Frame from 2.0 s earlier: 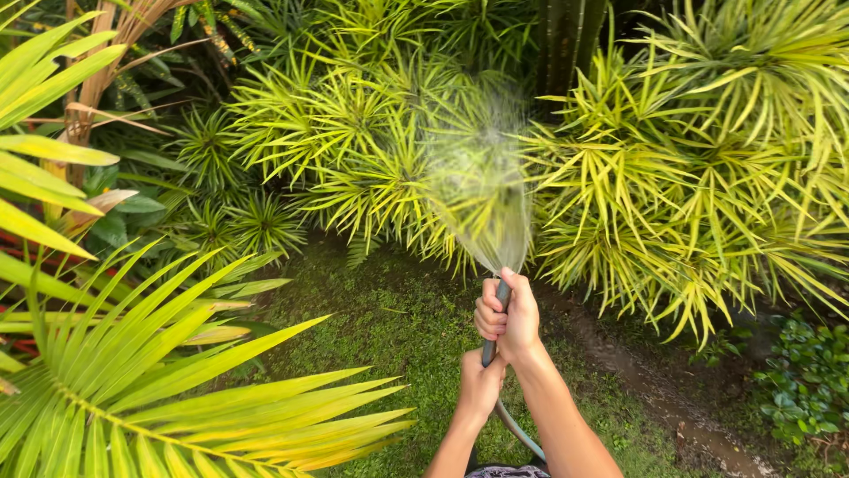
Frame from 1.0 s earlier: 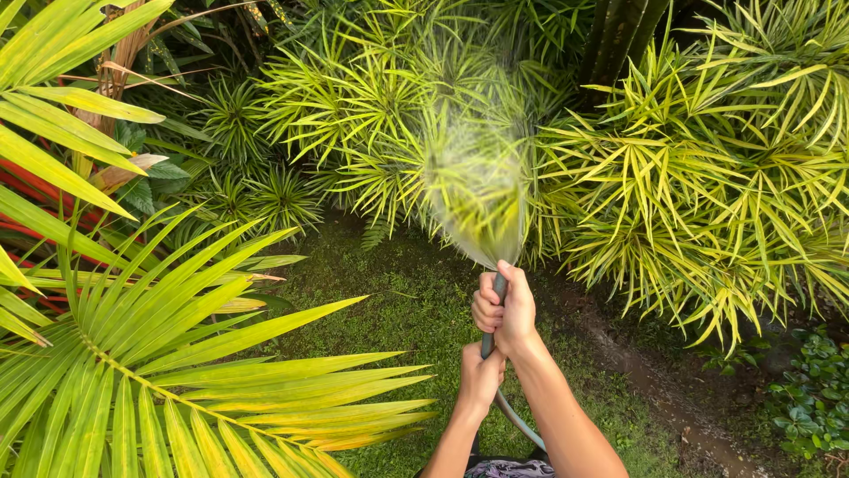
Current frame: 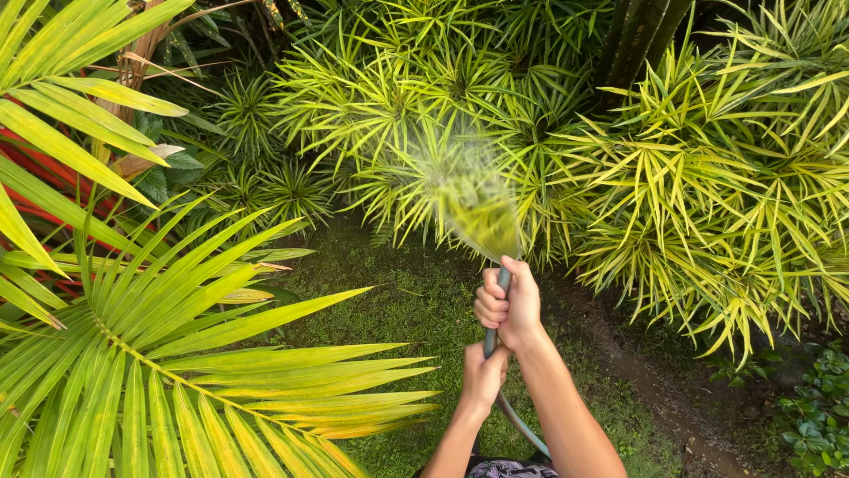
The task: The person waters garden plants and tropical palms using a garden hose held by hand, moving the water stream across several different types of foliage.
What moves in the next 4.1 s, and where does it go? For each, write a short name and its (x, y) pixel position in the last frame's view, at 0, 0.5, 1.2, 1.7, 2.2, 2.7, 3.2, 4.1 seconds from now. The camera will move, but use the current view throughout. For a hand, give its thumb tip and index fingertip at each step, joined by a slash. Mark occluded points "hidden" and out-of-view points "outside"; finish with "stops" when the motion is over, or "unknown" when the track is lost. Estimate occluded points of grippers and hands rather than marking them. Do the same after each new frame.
grey-green garden hose: (490, 341) (495, 342) (487, 340) (485, 339) (486, 339) (479, 338) (461, 339) (503, 345)
left hand: (509, 344)/(500, 365) (512, 344)/(504, 363) (506, 345)/(499, 366) (503, 345)/(496, 365) (505, 344)/(500, 366) (497, 343)/(491, 361) (479, 342)/(473, 361) (521, 350)/(512, 368)
right hand: (507, 256)/(506, 294) (531, 264)/(521, 304) (499, 253)/(502, 289) (492, 252)/(498, 287) (496, 252)/(502, 288) (478, 253)/(487, 285) (461, 256)/(468, 286) (537, 258)/(530, 297)

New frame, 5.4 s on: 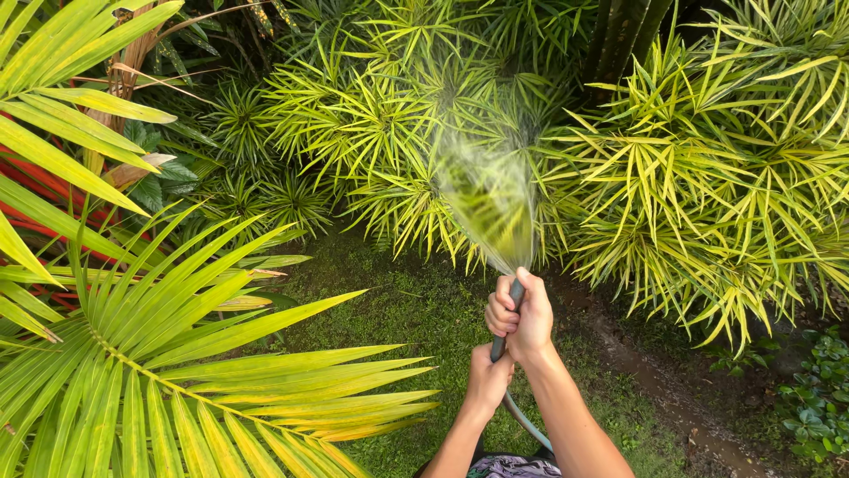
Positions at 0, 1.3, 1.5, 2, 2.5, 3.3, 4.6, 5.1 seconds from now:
grey-green garden hose: (497, 348) (491, 353) (491, 354) (492, 353) (498, 351) (529, 334) (554, 324) (520, 324)
left hand: (515, 346)/(509, 367) (511, 350)/(502, 374) (510, 352)/(503, 375) (511, 351)/(501, 373) (516, 349)/(507, 374) (543, 332)/(539, 354) (570, 344)/(552, 362) (540, 344)/(518, 362)
right hand: (525, 268)/(517, 306) (501, 276)/(499, 315) (502, 277)/(499, 315) (501, 276)/(499, 314) (507, 276)/(505, 314) (535, 257)/(535, 296) (618, 226)/(602, 267) (568, 225)/(557, 265)

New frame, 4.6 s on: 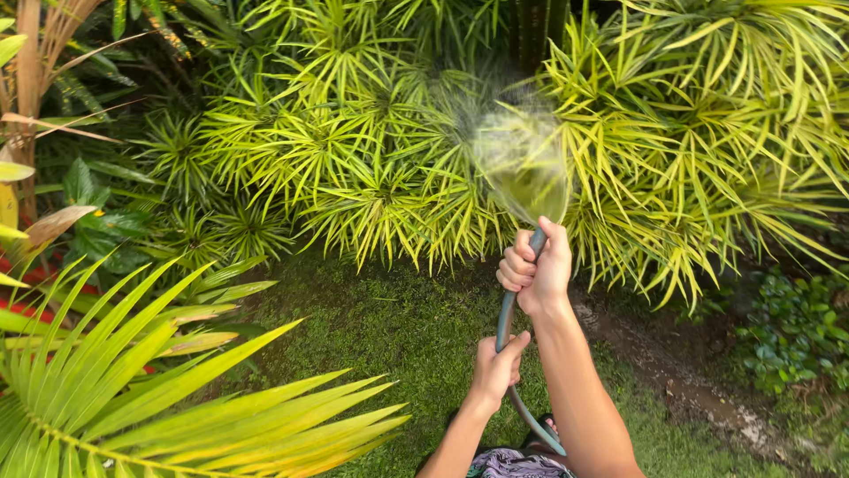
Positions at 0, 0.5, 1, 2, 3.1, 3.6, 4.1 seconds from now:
grey-green garden hose: (504, 320) (472, 325) (444, 318) (464, 219) (494, 200) (448, 164) (370, 93)
left hand: (525, 336)/(511, 356) (497, 340)/(478, 362) (471, 329)/(459, 352) (486, 232)/(476, 253) (512, 214)/(507, 234) (470, 183)/(462, 200) (399, 115)/(387, 135)
right hand: (547, 216)/(539, 258) (501, 221)/(497, 263) (453, 217)/(452, 258) (463, 120)/(468, 161) (490, 107)/(494, 141) (446, 72)/(449, 107) outside/(371, 31)

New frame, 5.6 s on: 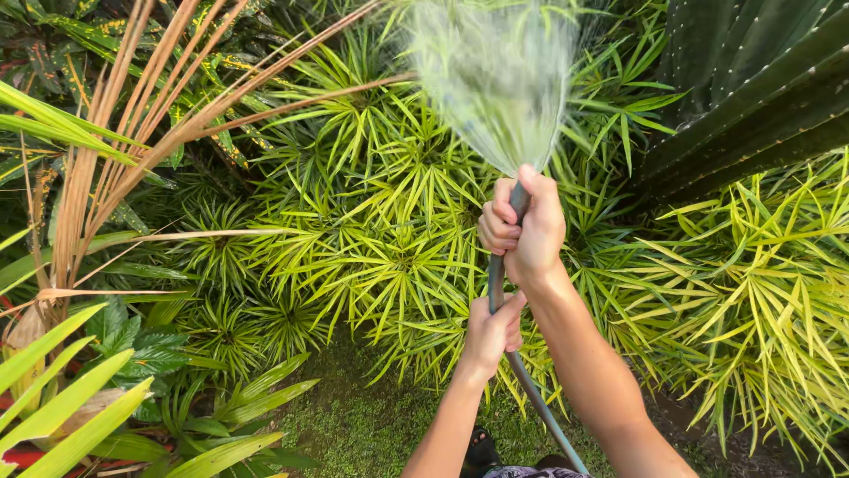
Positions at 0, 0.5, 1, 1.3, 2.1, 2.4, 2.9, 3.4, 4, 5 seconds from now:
grey-green garden hose: (495, 283) (491, 303) (510, 298) (533, 301) (586, 321) (594, 343) (593, 362) (549, 378) (493, 393) (374, 420)
left hand: (520, 293)/(503, 321) (517, 318)/(500, 347) (533, 310)/(517, 337) (555, 310)/(538, 339) (605, 335)/(590, 360) (613, 356)/(600, 379) (610, 372)/(594, 395) (563, 375)/(559, 399) (513, 388)/(510, 416) (404, 405)/(406, 433)
right hand: (533, 166)/(520, 220) (495, 191)/(500, 230) (528, 182)/(524, 230) (562, 180)/(554, 230) (602, 204)/(600, 247) (602, 232)/(605, 272) (604, 257)/(605, 298) (544, 296)/(549, 334) (461, 304)/(478, 340) (324, 334)/(347, 370)

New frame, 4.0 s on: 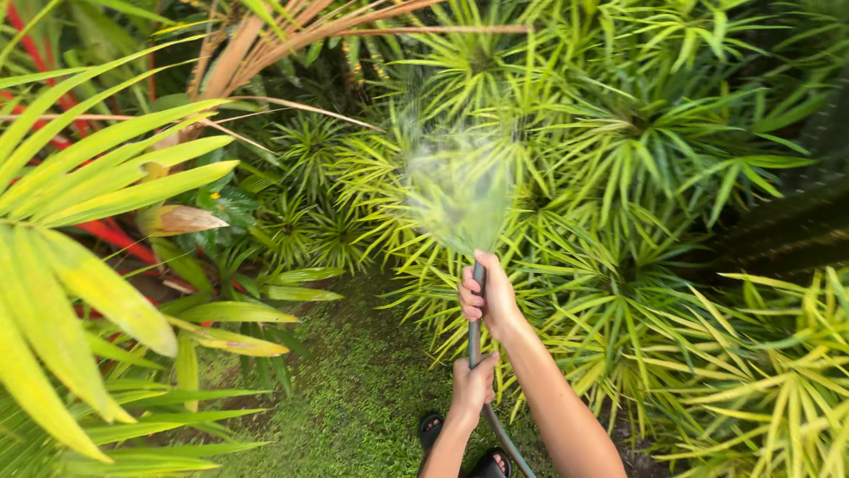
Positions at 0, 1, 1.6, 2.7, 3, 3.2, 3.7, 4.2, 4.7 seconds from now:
grey-green garden hose: (474, 343) (369, 315) (368, 287) (421, 311) (415, 337) (414, 346) (411, 358) (407, 364) (399, 370)
left hand: (495, 354)/(481, 374) (398, 322)/(389, 343) (394, 292)/(391, 311) (442, 308)/(447, 329) (435, 330)/(443, 349) (434, 337)/(443, 356) (431, 346)/(443, 368) (428, 352)/(440, 373) (422, 355)/(434, 377)
right hand: (480, 252)/(480, 288) (360, 225)/(365, 262) (356, 194)/(361, 231) (379, 231)/(399, 260) (353, 272)/(381, 296) (348, 288)/(377, 310) (337, 300)/(367, 319) (335, 303)/(363, 324) (320, 315)/(352, 334)

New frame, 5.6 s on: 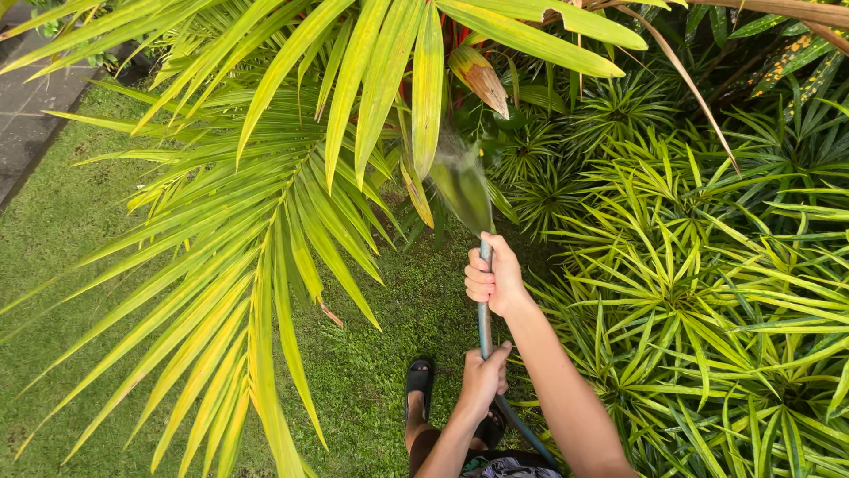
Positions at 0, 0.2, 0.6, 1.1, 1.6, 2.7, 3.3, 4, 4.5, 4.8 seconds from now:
grey-green garden hose: (484, 331) (485, 332) (484, 331) (464, 338) (473, 339) (468, 344) (494, 351) (504, 362) (462, 368) (428, 389)
left hand: (508, 344)/(497, 367) (509, 345)/(498, 368) (508, 347)/(497, 369) (491, 352)/(481, 375) (499, 353)/(489, 376) (496, 357)/(488, 381) (516, 364)/(509, 384) (527, 374)/(514, 397) (482, 387)/(470, 411) (447, 410)/(434, 433)
right hand: (485, 232)/(490, 266) (491, 235)/(491, 271) (488, 233)/(491, 267) (449, 248)/(460, 275) (475, 242)/(479, 277) (442, 255)/(456, 282) (495, 253)/(497, 291) (527, 263)/(520, 303) (484, 270)/(479, 303) (443, 293)/(440, 322)

